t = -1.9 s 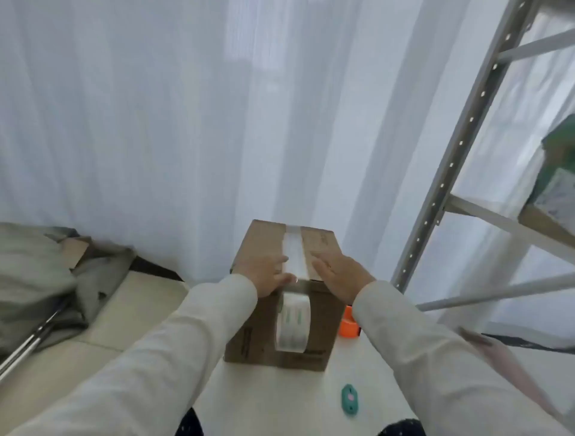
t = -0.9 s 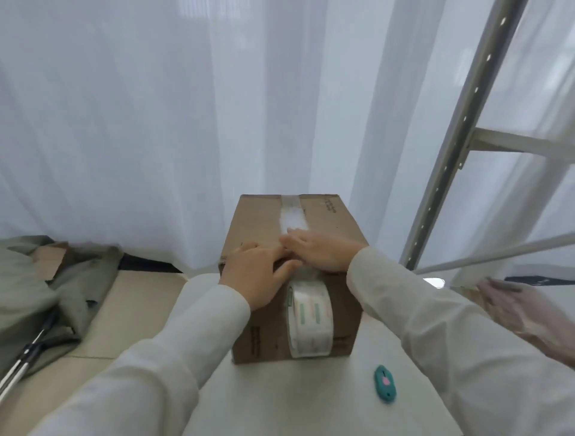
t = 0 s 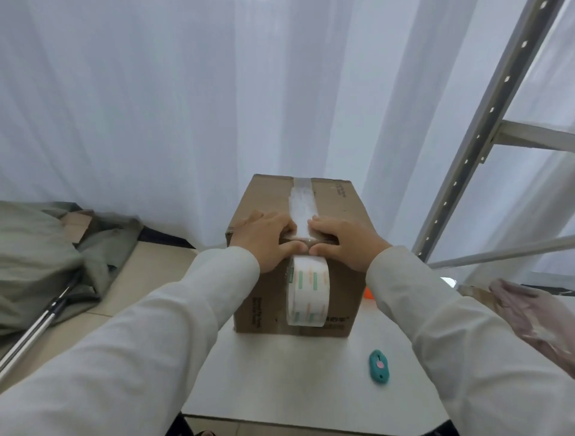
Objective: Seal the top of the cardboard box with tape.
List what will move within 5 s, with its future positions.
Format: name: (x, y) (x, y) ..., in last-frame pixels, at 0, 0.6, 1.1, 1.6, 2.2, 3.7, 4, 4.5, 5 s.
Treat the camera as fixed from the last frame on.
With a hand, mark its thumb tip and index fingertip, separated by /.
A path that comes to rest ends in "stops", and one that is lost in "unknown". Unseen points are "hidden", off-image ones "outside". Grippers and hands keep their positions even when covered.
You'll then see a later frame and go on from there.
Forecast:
roll of clear packing tape: (307, 291) (307, 291) (307, 291) (311, 296) (303, 295) (302, 315) (299, 313) (302, 315) (301, 319)
left hand: (306, 238)/(295, 226) (309, 243)/(295, 225) (311, 233)/(293, 227) (321, 248)/(311, 209) (320, 248)/(313, 209) (321, 262)/(313, 209) (322, 261)/(314, 211) (324, 265)/(308, 216) (313, 268)/(313, 213)
right hand: (308, 248)/(305, 225) (307, 250)/(306, 223) (315, 239)/(336, 273) (291, 276)/(285, 296) (293, 267)/(290, 279) (286, 280)/(280, 310) (281, 282)/(275, 310) (282, 283)/(279, 316) (276, 293)/(276, 317)

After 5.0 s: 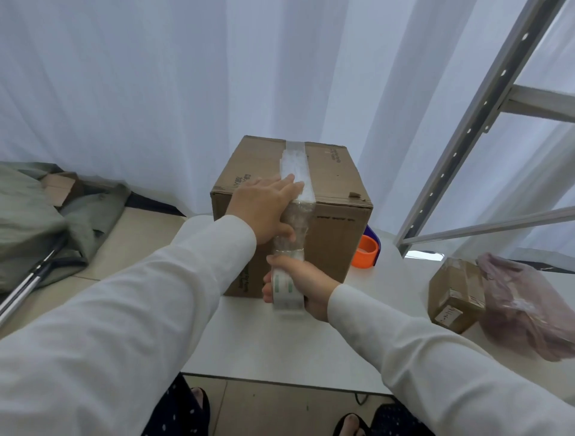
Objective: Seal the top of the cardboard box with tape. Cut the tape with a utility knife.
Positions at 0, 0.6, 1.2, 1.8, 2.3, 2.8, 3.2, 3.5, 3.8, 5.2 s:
small teal utility knife: (364, 332) (364, 332) (364, 332) (364, 332) (364, 332) (358, 319) (346, 280) (333, 255) (320, 245) (275, 249)
left hand: (303, 234)/(305, 177) (305, 236)/(303, 180) (304, 234)/(304, 174) (293, 242)/(297, 189) (314, 230)/(301, 185) (295, 237)/(268, 268) (294, 262)/(287, 277) (295, 264)/(290, 279) (296, 261)/(290, 282) (307, 280)/(296, 282)
right hand: (264, 258)/(264, 282) (265, 259)/(264, 278) (268, 261)/(267, 276) (267, 260)/(266, 282) (348, 268)/(354, 278) (358, 326)/(363, 313) (336, 290)/(326, 274) (323, 254)/(316, 248) (312, 238)/(306, 241) (270, 246)/(277, 238)

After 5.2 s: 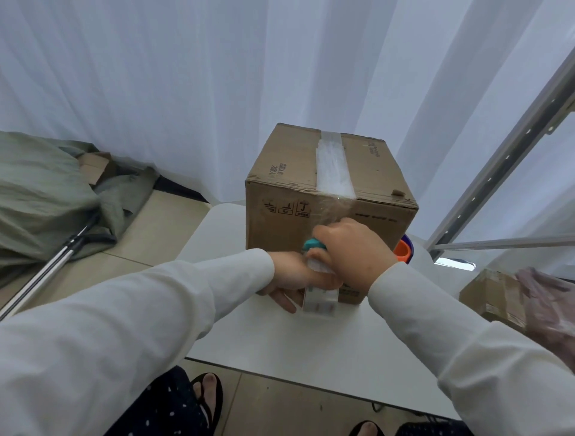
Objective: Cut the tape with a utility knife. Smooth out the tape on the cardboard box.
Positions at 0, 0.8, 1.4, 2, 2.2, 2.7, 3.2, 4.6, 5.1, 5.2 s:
roll of clear packing tape: (321, 288) (323, 286) (324, 286) (322, 284) (325, 283) (326, 281) (327, 281) (297, 314) stops
small teal utility knife: (314, 245) (320, 245) (319, 244) (316, 243) (328, 242) (337, 241) (346, 241) hidden hidden (370, 326)
left hand: (339, 280)/(326, 281) (344, 278)/(327, 281) (344, 279)/(327, 281) (344, 276)/(327, 277) (345, 274)/(327, 275) (345, 276)/(326, 277) (347, 275)/(327, 277) (312, 322)/(304, 321) stops
right hand: (302, 241)/(310, 233) (311, 237)/(316, 228) (307, 238)/(314, 228) (307, 239)/(314, 229) (316, 235)/(325, 228) (326, 235)/(335, 229) (333, 238)/(342, 232) (308, 294)/(311, 286) (308, 292)/(305, 284) (314, 289)/(307, 279)

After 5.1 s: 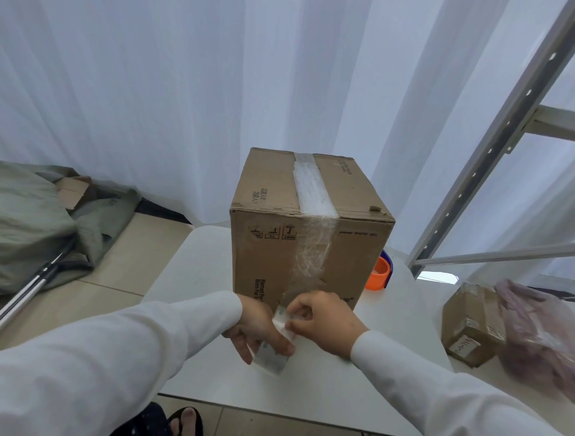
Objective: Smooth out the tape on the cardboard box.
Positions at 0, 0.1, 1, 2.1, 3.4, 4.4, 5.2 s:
roll of clear packing tape: (276, 342) (276, 342) (292, 342) (291, 339) (290, 341) (305, 328) (334, 321)
left hand: (292, 350)/(283, 344) (292, 351)/(282, 345) (312, 336)/(302, 340) (311, 328)/(297, 333) (315, 325)/(304, 339) (327, 324)/(316, 331) (336, 305)/(339, 320)
right hand: (285, 317)/(282, 308) (291, 313)/(284, 303) (309, 306)/(304, 307) (310, 308)/(313, 320) (309, 294)/(304, 302) (343, 256)/(334, 276) (335, 286)/(330, 305)

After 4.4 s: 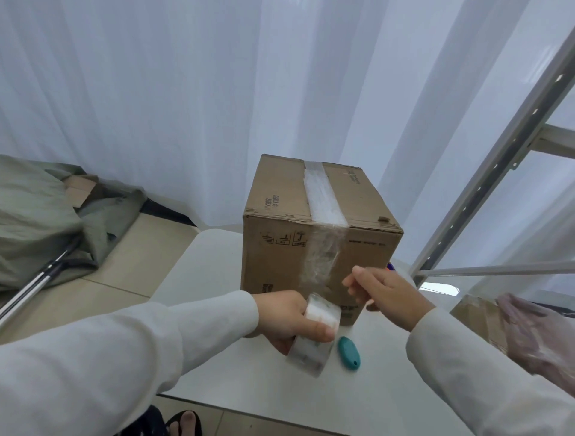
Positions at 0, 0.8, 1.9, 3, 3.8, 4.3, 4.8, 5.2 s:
roll of clear packing tape: (314, 335) (342, 330) (412, 352) hidden hidden (400, 350) stops
left hand: (336, 332)/(324, 339) (344, 313)/(346, 328) (319, 265)/(328, 271) (291, 224)/(294, 222) (286, 221)/(287, 220) stops
right hand: (352, 265)/(342, 285) (343, 294)/(337, 313) (399, 349)/(408, 348) (301, 306)/(300, 323) (293, 267)/(281, 262) (285, 359)/(289, 298) (310, 331)/(318, 282) (310, 329)/(300, 295)

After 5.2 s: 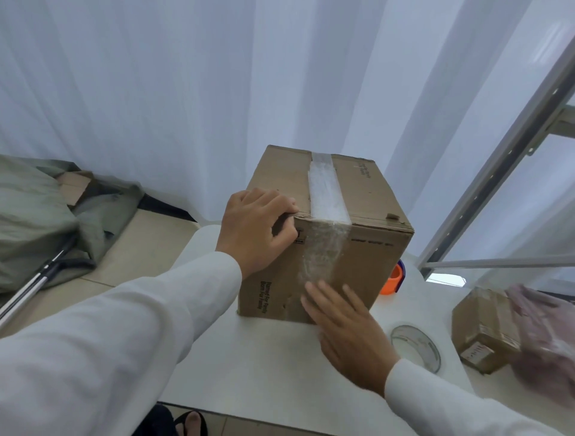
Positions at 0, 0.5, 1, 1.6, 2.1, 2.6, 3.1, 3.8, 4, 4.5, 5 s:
left hand: (291, 217)/(293, 215) (291, 218)/(293, 216) (290, 217)/(292, 214) (293, 215)/(295, 214) (294, 216)/(295, 213) (295, 215)/(294, 216) (294, 220)/(295, 221) (303, 212)/(294, 213) (303, 214)/(296, 211) (303, 217)/(295, 212) (312, 239)/(296, 209)
right hand: (318, 331)/(306, 294) (323, 363)/(325, 321) (292, 315)/(298, 263) (307, 339)/(323, 267) (325, 292)/(333, 235) (316, 261)/(321, 210) (289, 175)/(307, 178) (303, 194)/(326, 209) (308, 238)/(327, 205) (328, 256)/(331, 207) (340, 233)/(332, 201)

